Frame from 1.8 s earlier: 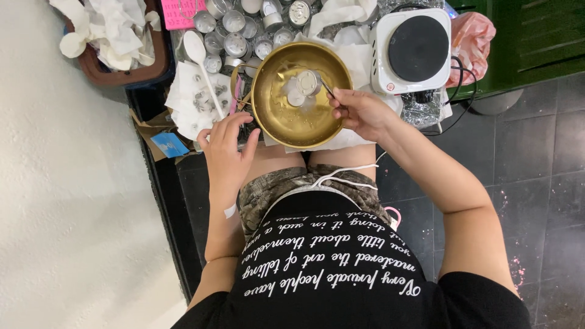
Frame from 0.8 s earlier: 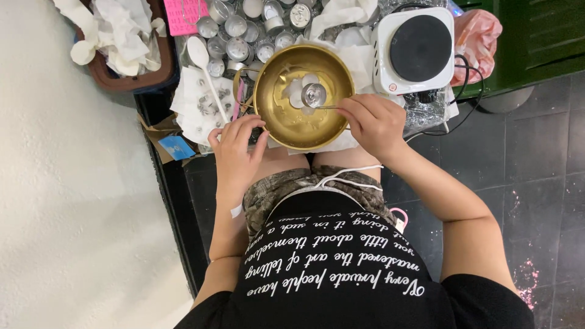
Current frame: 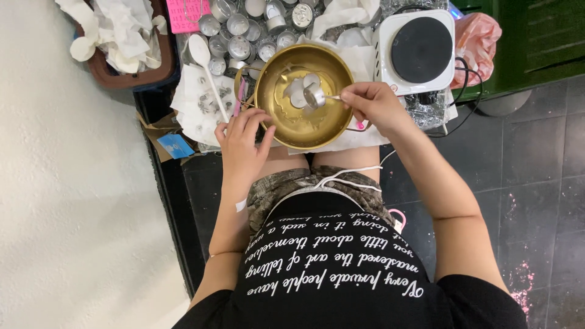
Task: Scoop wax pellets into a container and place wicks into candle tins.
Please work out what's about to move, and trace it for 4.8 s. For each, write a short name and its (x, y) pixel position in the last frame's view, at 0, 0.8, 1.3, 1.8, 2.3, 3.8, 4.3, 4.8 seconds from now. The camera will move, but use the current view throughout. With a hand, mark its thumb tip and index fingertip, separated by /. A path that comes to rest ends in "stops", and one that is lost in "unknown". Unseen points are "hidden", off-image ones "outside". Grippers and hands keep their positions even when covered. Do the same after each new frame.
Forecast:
metal tweezers: (336, 98) (367, 97) (364, 110) (372, 105) (346, 113) (321, 126) stops
pink tweezers: (239, 99) (239, 99) (239, 99) (239, 99) (239, 99) (240, 98) (236, 111) (225, 96)
aluminium tealight tin: (314, 96) (347, 95) (344, 106) (354, 100) (331, 100) (305, 119) stops
left hand: (273, 127)/(267, 119) (277, 133)/(270, 119) (278, 133)/(273, 122) (278, 134)/(272, 122) (277, 131)/(272, 121) (245, 102)/(240, 100) (244, 109)/(237, 105) (234, 92)/(232, 87)
right hand: (346, 94)/(343, 101) (377, 96)/(374, 100) (374, 107)/(372, 112) (379, 108)/(376, 109) (353, 111)/(358, 110) (329, 128)/(330, 125) stops

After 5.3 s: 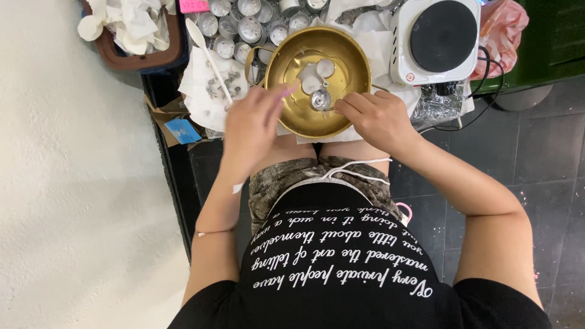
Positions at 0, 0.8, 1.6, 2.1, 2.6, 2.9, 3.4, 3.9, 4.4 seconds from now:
metal tweezers: (333, 110) (332, 109) (343, 107) (352, 105) (354, 106) (355, 101) (356, 99) (294, 38) hidden
pink tweezers: (273, 107) hidden (290, 86) (286, 90) (218, 77) (218, 85) (213, 85) (204, 89) (208, 89)
aluminium tealight tin: (320, 100) (321, 98) (330, 98) (338, 96) (338, 97) (339, 92) (340, 90) (274, 34) hidden
small wick with metal tab: hidden hidden (304, 84) (300, 88) (232, 73) (235, 80) hidden hidden hidden
left hand: (281, 101)/(285, 89) (310, 102)/(307, 100) (286, 88)/(284, 85) (282, 90)/(281, 86) (221, 76)/(220, 77) (223, 84)/(217, 85) (218, 90)/(216, 83) (209, 90)/(202, 86) (213, 91)/(206, 85)
right hand: (347, 113)/(342, 107) (351, 116)/(340, 104) (352, 110)/(351, 105) (358, 105)/(363, 101) (359, 105)/(363, 101) (361, 100)/(365, 98) (363, 98)/(366, 96) (300, 41)/(303, 38) outside

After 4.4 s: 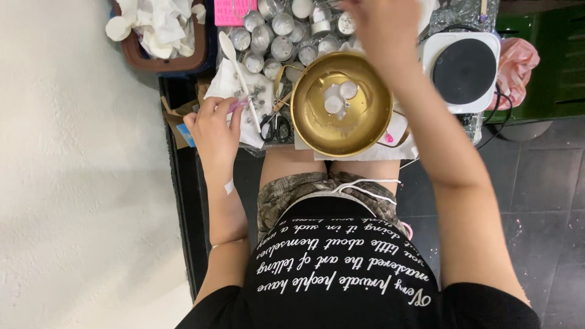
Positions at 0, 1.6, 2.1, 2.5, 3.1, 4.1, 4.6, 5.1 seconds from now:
metal tweezers: hidden hidden (364, 67) (388, 81) (422, 101) (401, 112) (395, 119) (396, 122)
pink tweezers: (237, 105) (242, 94) (303, 64) (324, 86) (323, 97) (325, 117) (319, 118) (325, 126)
aluminium tealight tin: hidden hidden (341, 65) (348, 88) (355, 109) (350, 117) (342, 116) (347, 120)
left hand: (241, 106)/(235, 100) (246, 96)/(241, 92) (346, 92)/(324, 48) (354, 101)/(343, 75) (357, 125)/(330, 112) (351, 134)/(342, 112) (346, 129)/(338, 107) (346, 131)/(330, 125)

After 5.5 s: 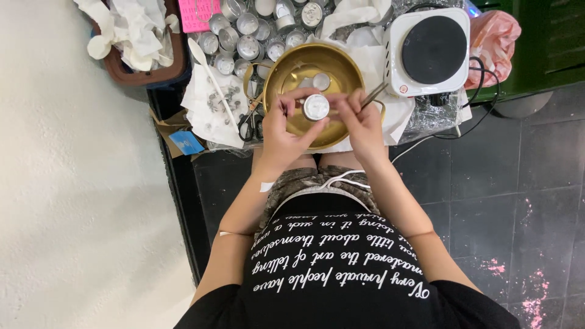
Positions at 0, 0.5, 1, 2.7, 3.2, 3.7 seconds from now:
metal tweezers: (374, 94) hidden hidden hidden outside outside
pink tweezers: (284, 110) (271, 117) (254, 121) (247, 121) stops
aluminium tealight tin: (316, 107) (411, 65) (436, 52) stops
left hand: (326, 120)/(296, 113) (312, 132)/(282, 122) (281, 120)/(261, 123) (264, 117)/(254, 123) stops
right hand: (342, 101)/(351, 107) (391, 84)/(422, 65) (428, 49)/(461, 29) unknown

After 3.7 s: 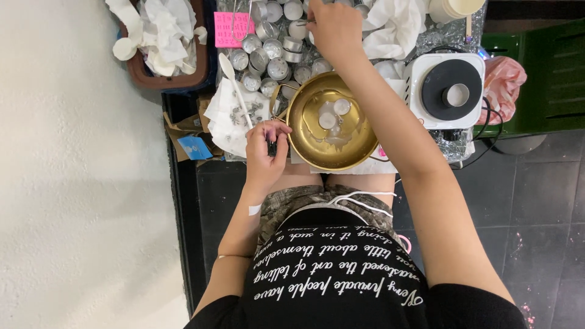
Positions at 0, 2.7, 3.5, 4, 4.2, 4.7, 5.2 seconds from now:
metal tweezers: (307, 22) hidden (410, 75) (370, 110) (378, 113) hidden hidden
pink tweezers: (268, 136) (282, 109) (288, 121) (289, 115) (290, 113) (299, 114) (296, 120)
aluminium tealight tin: hidden (304, 108) (308, 118) (319, 125) (321, 124) (335, 126) (336, 123)
left hand: (282, 134)/(274, 138) (314, 121)/(296, 101) (318, 130)/(302, 111) (316, 138)/(298, 123) (316, 135)/(299, 123) (329, 141)/(310, 127) (333, 140)/(308, 127)
right hand: (307, 25)/(314, 16) (472, 21)/(483, 27) (390, 113)/(402, 78) (345, 128)/(361, 115) (356, 121)/(371, 119) (352, 141)/(382, 149) (346, 140)/(377, 149)

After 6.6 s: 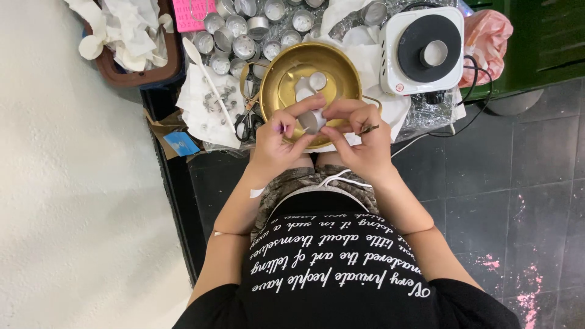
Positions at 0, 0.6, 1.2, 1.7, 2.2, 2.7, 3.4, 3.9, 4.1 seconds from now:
metal tweezers: (368, 129) (367, 123) (333, 112) (332, 110) (333, 111) (333, 112) (337, 115) (346, 112) (336, 120)
pink tweezers: (281, 128) (285, 129) (277, 119) (283, 117) (282, 116) (281, 114) (290, 116) (277, 108) (276, 107)
left hand: (316, 132)/(286, 129) (319, 130)/(290, 130) (318, 134)/(287, 125) (320, 128)/(295, 128) (316, 122)/(292, 125) (318, 127)/(292, 125) (326, 131)/(299, 128) (317, 129)/(292, 119) (319, 128)/(293, 117)
right hand: (326, 126)/(354, 124) (327, 126)/(356, 125) (344, 117)/(348, 105) (336, 117)/(332, 110) (333, 117)/(325, 113) (341, 117)/(333, 112) (348, 119)/(344, 115) (350, 116)/(345, 111) (335, 127)/(342, 114)

